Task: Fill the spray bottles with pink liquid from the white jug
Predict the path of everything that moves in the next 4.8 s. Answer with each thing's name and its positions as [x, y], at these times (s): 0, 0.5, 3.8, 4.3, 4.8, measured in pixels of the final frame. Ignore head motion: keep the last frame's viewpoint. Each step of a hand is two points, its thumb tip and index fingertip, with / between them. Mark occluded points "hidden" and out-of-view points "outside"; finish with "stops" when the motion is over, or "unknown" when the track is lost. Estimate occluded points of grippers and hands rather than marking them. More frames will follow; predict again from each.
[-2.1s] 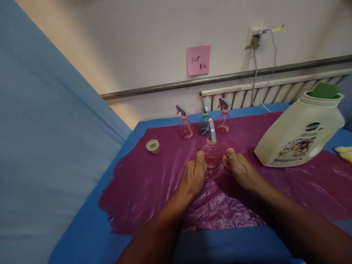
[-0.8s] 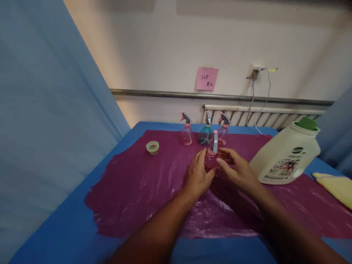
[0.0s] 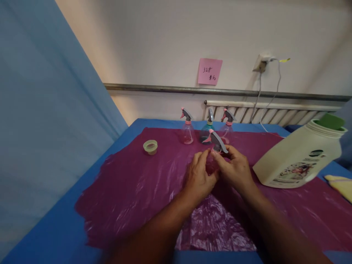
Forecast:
clear pink spray bottle body: [212, 163] [211, 163] hidden [220, 166] [212, 165]
grey and pink trigger spray head: [217, 141] [214, 145] [149, 187] stops
translucent greenish jug cap: [150, 147] [150, 147] [148, 153] [132, 160] [133, 153]
right hand: [212, 152]/[214, 149] [213, 152]/[214, 148] [148, 156]/[153, 155] [137, 163]/[138, 159] [233, 190]/[225, 186]

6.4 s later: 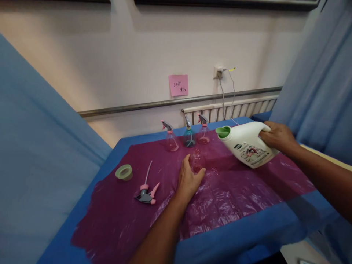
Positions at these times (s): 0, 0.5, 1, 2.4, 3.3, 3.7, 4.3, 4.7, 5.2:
white jug with green spout: [249, 144] [242, 147] [246, 146] [252, 145] [252, 145] [252, 144] stops
right hand: [258, 131]/[259, 134] [248, 133]/[251, 134] [249, 132]/[254, 132] [252, 130]/[257, 129] [252, 128]/[258, 128] [251, 128]/[259, 128] [251, 126]/[259, 126] stops

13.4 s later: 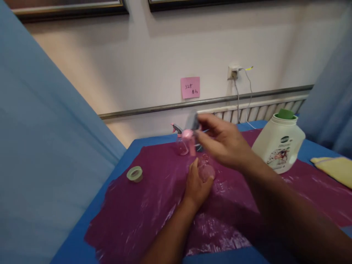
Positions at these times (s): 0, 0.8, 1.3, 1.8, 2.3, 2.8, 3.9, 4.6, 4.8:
grey and pink trigger spray head: [191, 134] [202, 144] [210, 153] [207, 153] [210, 155] [210, 153] [205, 148] stops
right hand: [192, 136]/[186, 129] [198, 145]/[199, 146] [204, 159]/[202, 156] [204, 158]/[208, 156] [199, 161]/[210, 157] [203, 159]/[204, 150] [207, 157]/[204, 153] [207, 156]/[203, 153] [203, 159]/[206, 154]

